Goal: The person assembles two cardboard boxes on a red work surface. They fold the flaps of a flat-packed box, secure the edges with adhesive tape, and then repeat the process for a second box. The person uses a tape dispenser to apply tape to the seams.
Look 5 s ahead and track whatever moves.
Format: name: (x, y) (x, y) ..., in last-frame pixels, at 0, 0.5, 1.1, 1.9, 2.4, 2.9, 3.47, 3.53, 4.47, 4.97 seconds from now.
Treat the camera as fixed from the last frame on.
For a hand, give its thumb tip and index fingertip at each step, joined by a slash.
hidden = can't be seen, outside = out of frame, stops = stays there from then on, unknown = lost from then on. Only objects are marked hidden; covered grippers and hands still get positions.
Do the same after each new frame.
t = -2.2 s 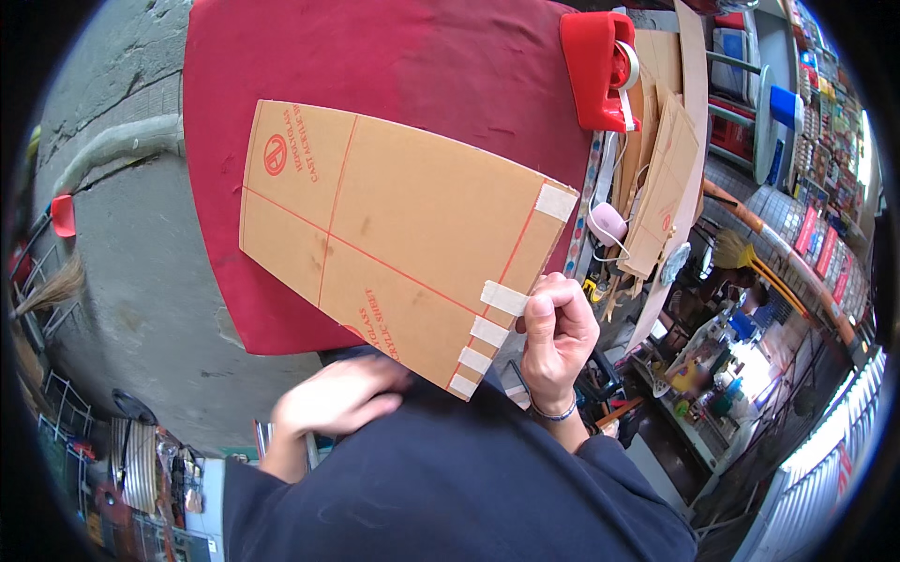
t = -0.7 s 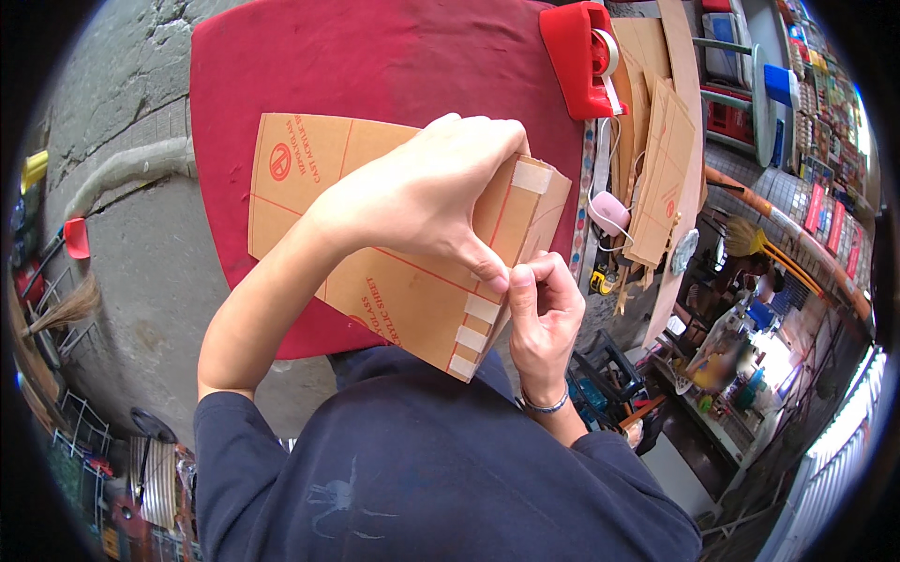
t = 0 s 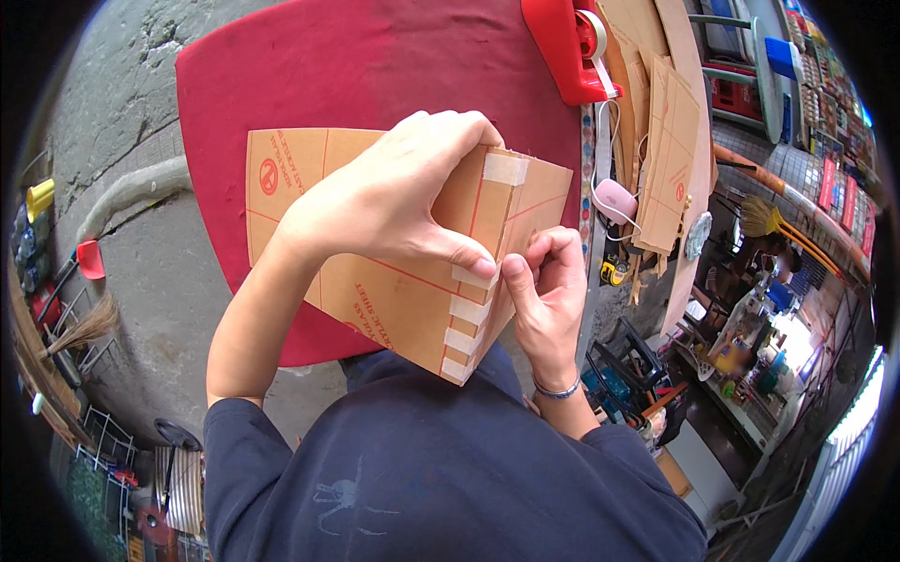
taped pair of brown panels: (422, 267) (422, 282) (404, 282) (465, 236) (484, 241) (442, 259) (385, 260) (382, 261) (389, 255) (411, 249)
strip of masking tape: hidden hidden hidden hidden (607, 82) (621, 120) (500, 258) stops
left hand: (478, 274)/(493, 151) (481, 281)/(502, 154) (482, 280)/(501, 145) (485, 280)/(496, 153) (483, 287)/(486, 160) (502, 251)/(476, 172) (513, 247)/(486, 185) (505, 261)/(486, 189) (492, 263)/(484, 189) (498, 269)/(488, 219)
right hand: (498, 260)/(529, 255) (536, 240)/(567, 182) (505, 217)/(524, 157) (651, 108)/(644, 105) (619, 83)/(607, 81) (624, 130)/(619, 123) (520, 252)/(553, 222) (518, 257)/(548, 226) (515, 255)/(546, 235) (519, 250)/(520, 262)

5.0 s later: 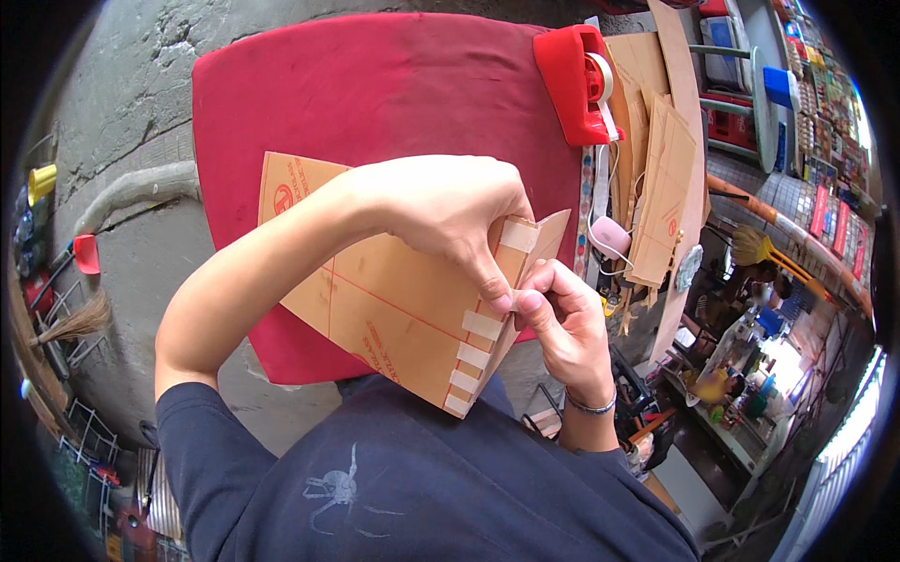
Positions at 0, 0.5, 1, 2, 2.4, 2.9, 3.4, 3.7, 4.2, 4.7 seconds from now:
taped pair of brown panels: (422, 288) (444, 288) (427, 286) (442, 288) (447, 287) (457, 290) (465, 295) (463, 291) (466, 291) (498, 288)
strip of masking tape: (482, 325) (496, 328) stops
left hand: (503, 311)/(494, 263) (517, 313)/(506, 270) (529, 312)/(507, 266) (520, 315)/(509, 270) (519, 314)/(512, 270) (517, 314)/(513, 270) (517, 307)/(513, 268) (520, 301)/(513, 264) (510, 304)/(518, 253) (498, 301)/(517, 256)
right hand: (521, 293)/(521, 303) (526, 297)/(526, 303) (533, 292)/(536, 305) (523, 295)/(526, 303) (524, 296)/(526, 306) (536, 287)/(556, 290) (519, 296)/(546, 285) (527, 285)/(546, 282) (623, 191)/(618, 194) (611, 120)/(601, 119)

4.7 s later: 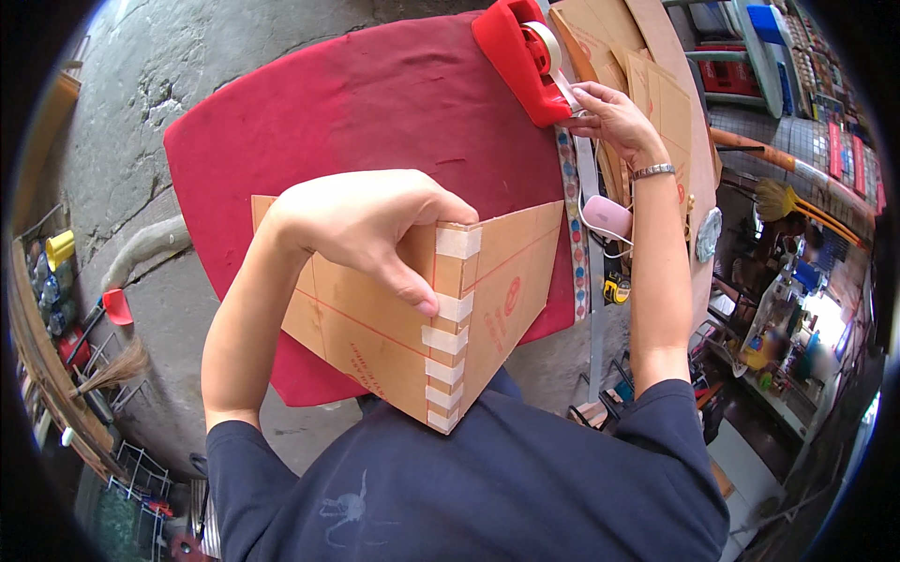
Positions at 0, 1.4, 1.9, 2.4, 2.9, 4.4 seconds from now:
taped pair of brown panels: (436, 302) (358, 304) (362, 301) (363, 300) (384, 299) (387, 299)
strip of masking tape: (571, 98) (466, 272) (477, 266) (473, 276) stops
left hand: (434, 317)/(457, 264) (450, 292)/(462, 236) (466, 278)/(463, 233) (477, 294)/(450, 267) (479, 288)/(455, 273) (473, 287)/(451, 272)
right hand: (576, 89)/(568, 91) (481, 267)/(500, 238) (490, 258)/(525, 240) (492, 271)/(500, 290) (489, 276)/(498, 288) (488, 269)/(497, 273)

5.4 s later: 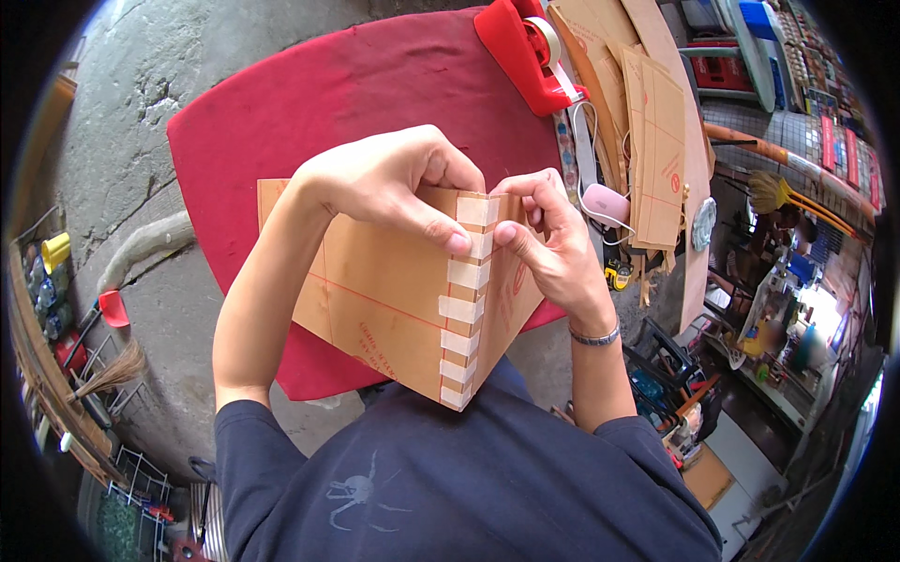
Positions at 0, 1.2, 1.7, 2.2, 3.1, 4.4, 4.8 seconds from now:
taped pair of brown panels: (422, 281) (414, 258) (416, 213) (342, 102) (329, 103) (337, 100) (337, 99)
strip of masking tape: (467, 274) (446, 270) hidden hidden hidden hidden hidden
strip of masking tape: (477, 244) (451, 237) hidden hidden hidden hidden hidden
left hand: (465, 263)/(468, 225) (325, 321)/(323, 302) (289, 314)/(300, 288) (253, 312)/(248, 278) (295, 127)/(309, 81) (308, 113)/(322, 77) (308, 112)/(321, 75)
right hand: (490, 234)/(498, 192) (489, 351)/(528, 287) (555, 293)/(555, 266) (512, 176)/(496, 148) (484, 161)/(472, 130) (391, 110)/(340, 85) (386, 114)/(337, 81)

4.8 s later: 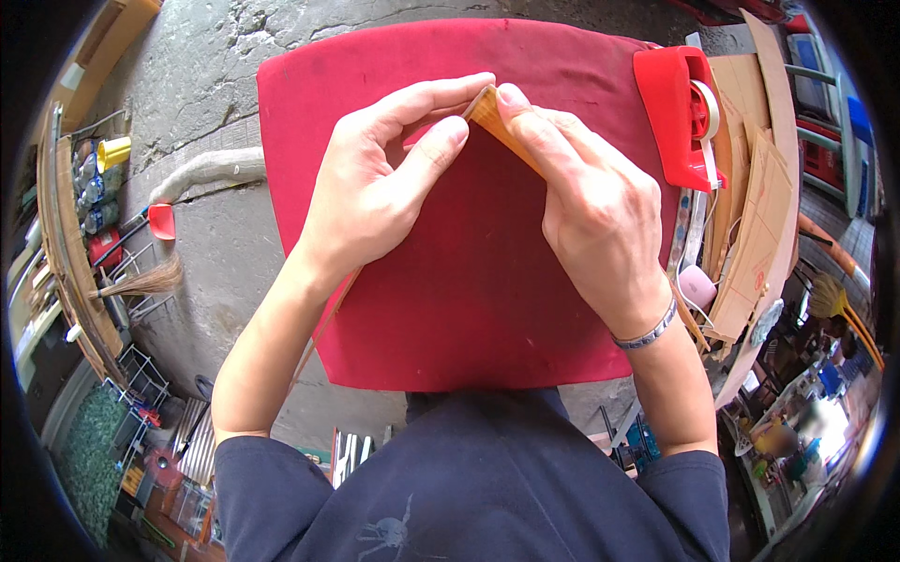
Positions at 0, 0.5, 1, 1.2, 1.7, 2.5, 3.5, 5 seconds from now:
taped pair of brown panels: (485, 110) (476, 109) (468, 118) (468, 118) (468, 118) (468, 118) (475, 115) (249, 111)
left hand: (461, 129)/(484, 83) (455, 121)/(479, 72) (233, 227)/(251, 206) (236, 307)/(241, 293) (287, 347)/(302, 348) (298, 365)/(310, 370) (333, 290)/(337, 261) (233, 295)/(237, 274)
right hand: (551, 160)/(508, 101) (581, 160)/(561, 101) (520, 351)/(531, 354) (519, 348)/(526, 350) (520, 350)/(525, 349) (487, 380)/(492, 370) (647, 251)/(649, 229) (399, 8)/(384, 9)

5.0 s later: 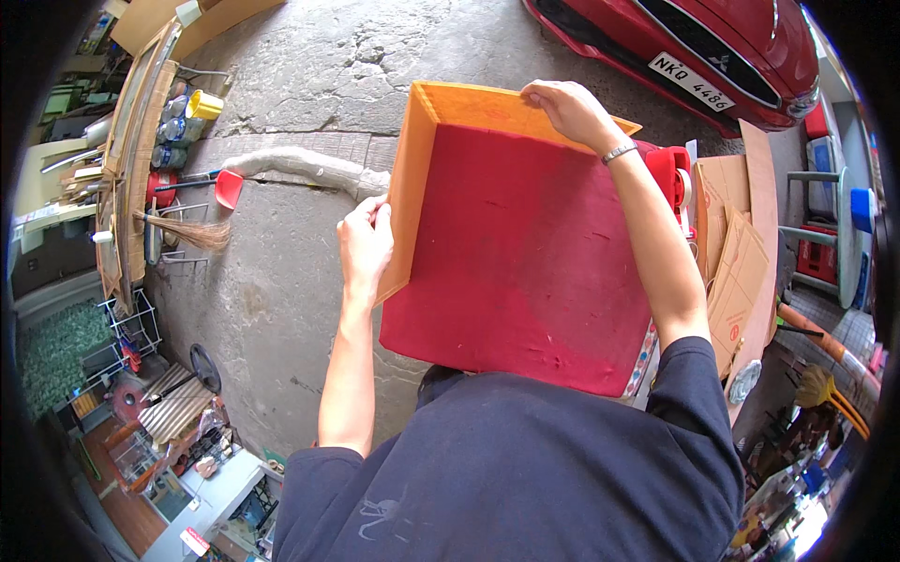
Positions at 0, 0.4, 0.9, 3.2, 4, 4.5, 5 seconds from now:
flat brown sheet with red print: (735, 292) (735, 292) (735, 292) (716, 294) (746, 315) (691, 361) (624, 318)
left hand: (385, 205)/(389, 197) (385, 198)/(386, 191) (335, 278)/(342, 270) outside/(795, 532) (677, 362)/(685, 341) (660, 376)/(691, 375) (579, 377)/(573, 374)
right hand: (537, 97)/(528, 93) (533, 94)/(532, 88) (551, 191)/(561, 200) (704, 359)/(701, 363) (738, 392)/(741, 379) (729, 435)/(730, 418) (688, 400)/(665, 406)

